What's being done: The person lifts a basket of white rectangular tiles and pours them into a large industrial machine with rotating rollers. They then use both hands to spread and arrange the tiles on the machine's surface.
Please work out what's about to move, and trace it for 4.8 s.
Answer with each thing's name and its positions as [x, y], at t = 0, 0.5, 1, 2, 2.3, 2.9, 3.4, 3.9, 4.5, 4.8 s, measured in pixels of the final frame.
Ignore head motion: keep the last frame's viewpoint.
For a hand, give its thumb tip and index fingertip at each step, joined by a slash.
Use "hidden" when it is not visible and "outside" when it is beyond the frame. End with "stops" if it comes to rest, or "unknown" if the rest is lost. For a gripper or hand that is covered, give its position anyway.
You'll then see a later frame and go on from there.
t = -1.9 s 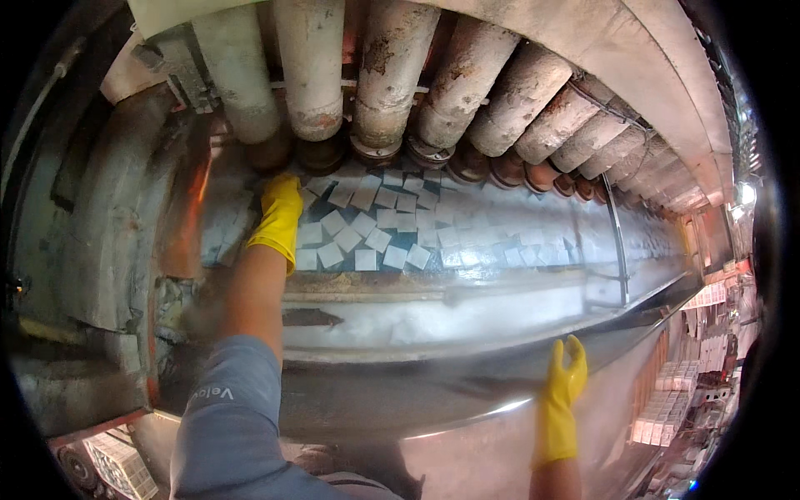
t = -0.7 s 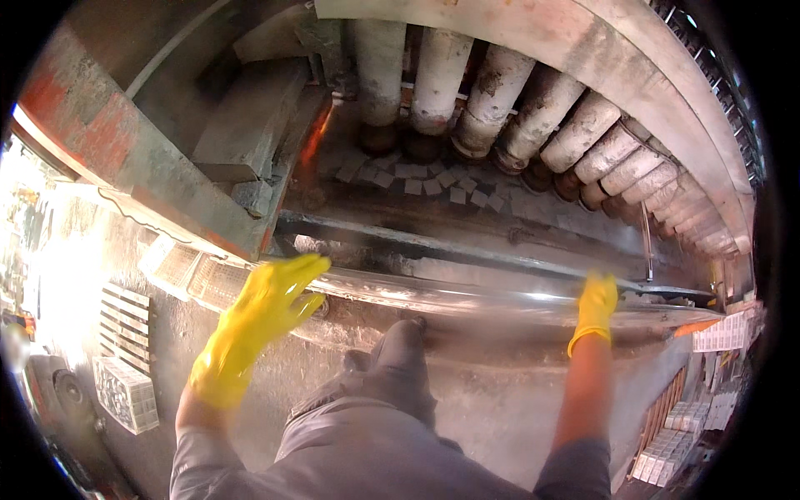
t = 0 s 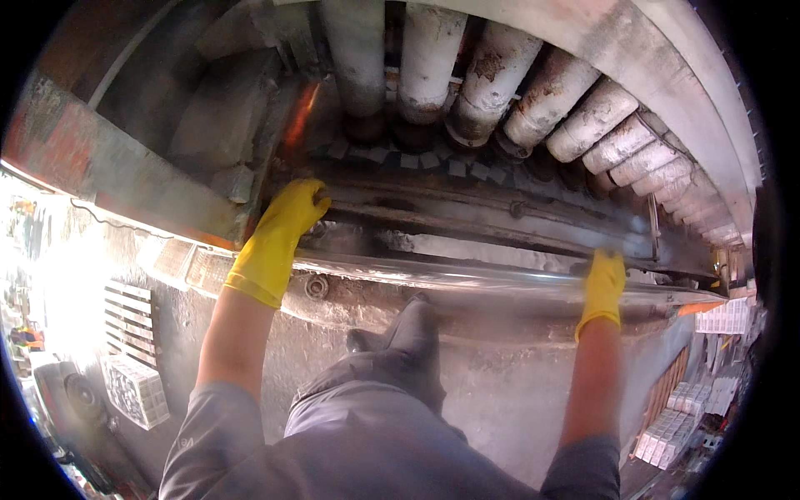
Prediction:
left hand: [327, 200]/[322, 187] [331, 176]/[327, 162] [336, 175]/[330, 162] [326, 221]/[320, 203] [324, 229]/[318, 212] [320, 262]/[314, 244] [323, 272]/[317, 253] [323, 268]/[317, 250] [324, 234]/[318, 219] [323, 225]/[317, 209]
right hand: [601, 247]/[613, 252] [598, 233]/[610, 232] [602, 231]/[616, 236] [603, 267]/[615, 272] [603, 275]/[614, 278] [599, 303]/[613, 303] [601, 312]/[612, 312] [599, 309]/[611, 311] [604, 283]/[615, 284] [603, 272]/[614, 275]

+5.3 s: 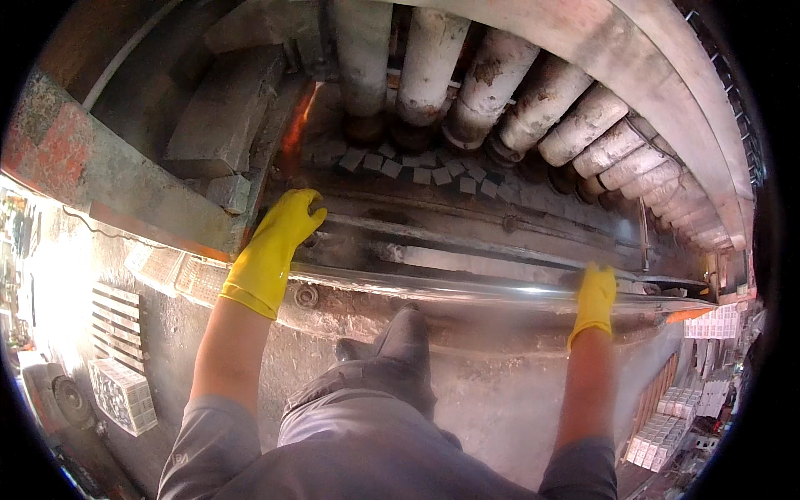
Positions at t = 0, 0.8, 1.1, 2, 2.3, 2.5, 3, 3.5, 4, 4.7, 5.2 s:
left hand: [323, 211]/[317, 196] [332, 173]/[326, 161] [330, 177]/[324, 165] [336, 195]/[330, 175] [356, 185]/[345, 170] [368, 185]/[356, 173] [383, 192]/[376, 172] [352, 208]/[364, 197] [356, 213]/[353, 195] [375, 189]/[379, 168] [382, 216]/[385, 187]
right hand: [592, 262]/[603, 265] [593, 233]/[604, 236] [590, 230]/[601, 235] [591, 258]/[602, 264] [589, 270]/[600, 276] [588, 281]/[597, 287] [584, 297]/[594, 301] [582, 317]/[592, 319] [582, 320]/[591, 323] [586, 287]/[596, 291] [588, 275]/[598, 280]

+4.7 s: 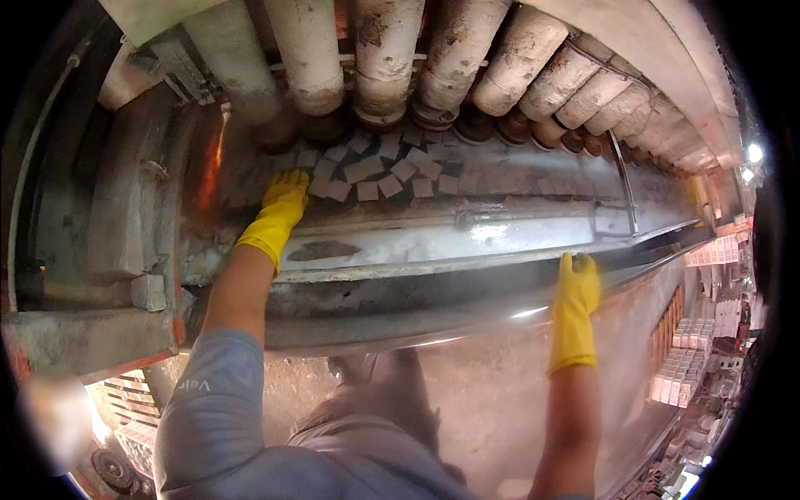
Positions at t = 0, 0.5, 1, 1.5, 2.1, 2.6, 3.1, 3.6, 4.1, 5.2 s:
small white square tile: [295, 181] [292, 189] [297, 204] stops
left hand: [308, 200]/[308, 177] [318, 229]/[316, 196] [227, 278]/[227, 256] [230, 235]/[218, 233] [213, 216]/[205, 218] [208, 244]/[197, 242] [206, 260]/[195, 256] [207, 278]/[195, 273] [207, 298]/[197, 292] [206, 295]/[196, 289]
right hand: [569, 260]/[582, 261] [569, 245]/[583, 248] [570, 223]/[585, 228] [560, 194]/[579, 197] [557, 194]/[572, 198] [566, 221]/[579, 222] [569, 238]/[584, 239] [578, 254]/[605, 248] [579, 277]/[597, 279] [577, 275]/[601, 267]

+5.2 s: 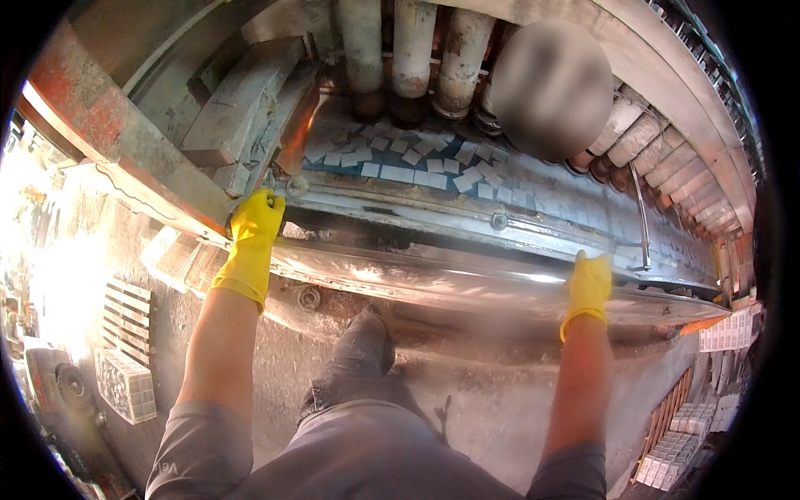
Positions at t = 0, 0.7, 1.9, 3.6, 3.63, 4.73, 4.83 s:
left hand: [282, 198]/[272, 195] [288, 181]/[276, 178] [303, 139]/[290, 141] [305, 184]/[294, 175] [310, 186]/[300, 174] [334, 166]/[325, 147] [340, 169]/[326, 149]
right hand: [583, 253]/[605, 254] [583, 233]/[603, 239] [579, 190]/[595, 199] [592, 219]/[618, 224] [596, 220]/[622, 226] [562, 262]/[578, 274] [562, 262]/[578, 274]

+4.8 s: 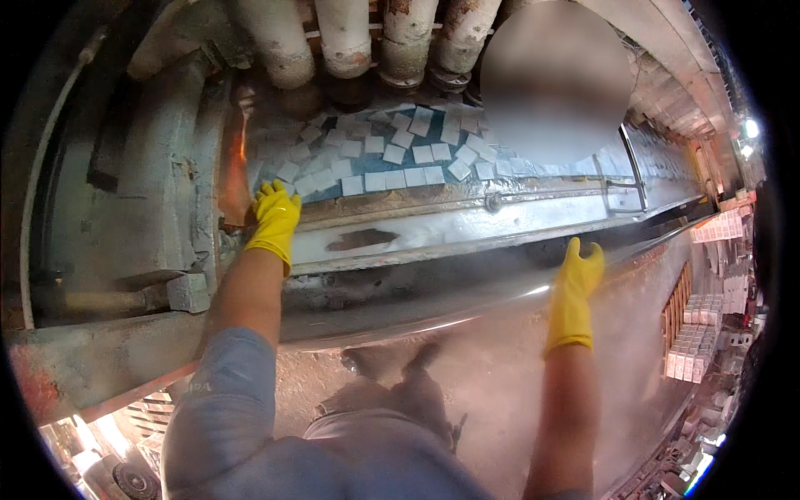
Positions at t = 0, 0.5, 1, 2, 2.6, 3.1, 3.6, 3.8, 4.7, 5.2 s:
left hand: [297, 198]/[273, 179] [304, 207]/[275, 188] [284, 195]/[276, 186] [283, 200]/[267, 186] [257, 202]/[243, 208] [245, 204]/[233, 215] [245, 227]/[233, 238] [247, 234]/[234, 241] [245, 267]/[232, 271] [244, 277]/[233, 284]
right hand: [575, 238]/[593, 244] [573, 236]/[590, 240] [572, 222]/[589, 228] [566, 178]/[584, 187] [590, 152]/[605, 158] [588, 167]/[599, 164] [594, 186]/[606, 191] [592, 201]/[605, 199] [598, 225]/[610, 227] [602, 237]/[612, 240]

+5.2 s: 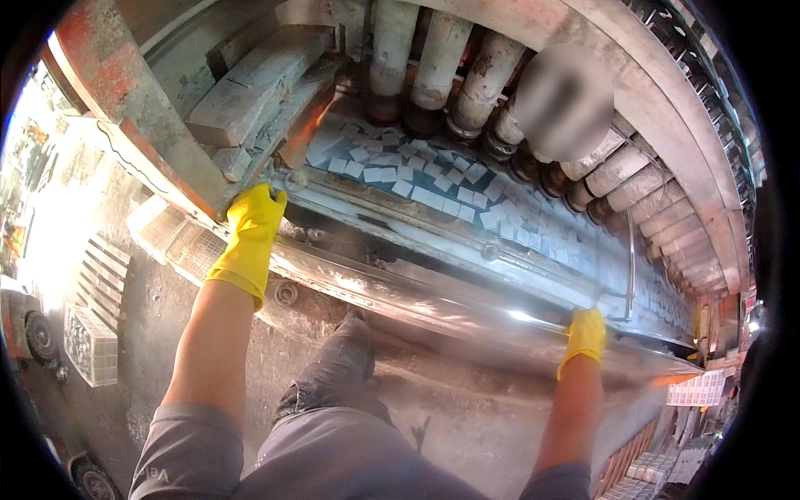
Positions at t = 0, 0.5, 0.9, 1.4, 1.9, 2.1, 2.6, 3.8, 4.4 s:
right hand: [577, 308]/[586, 317] [575, 316]/[582, 323] [582, 297]/[585, 305] [583, 284]/[588, 294] [587, 271]/[591, 281] [590, 262]/[594, 272] [589, 248]/[595, 255] [578, 245]/[586, 257] [573, 266]/[585, 276]

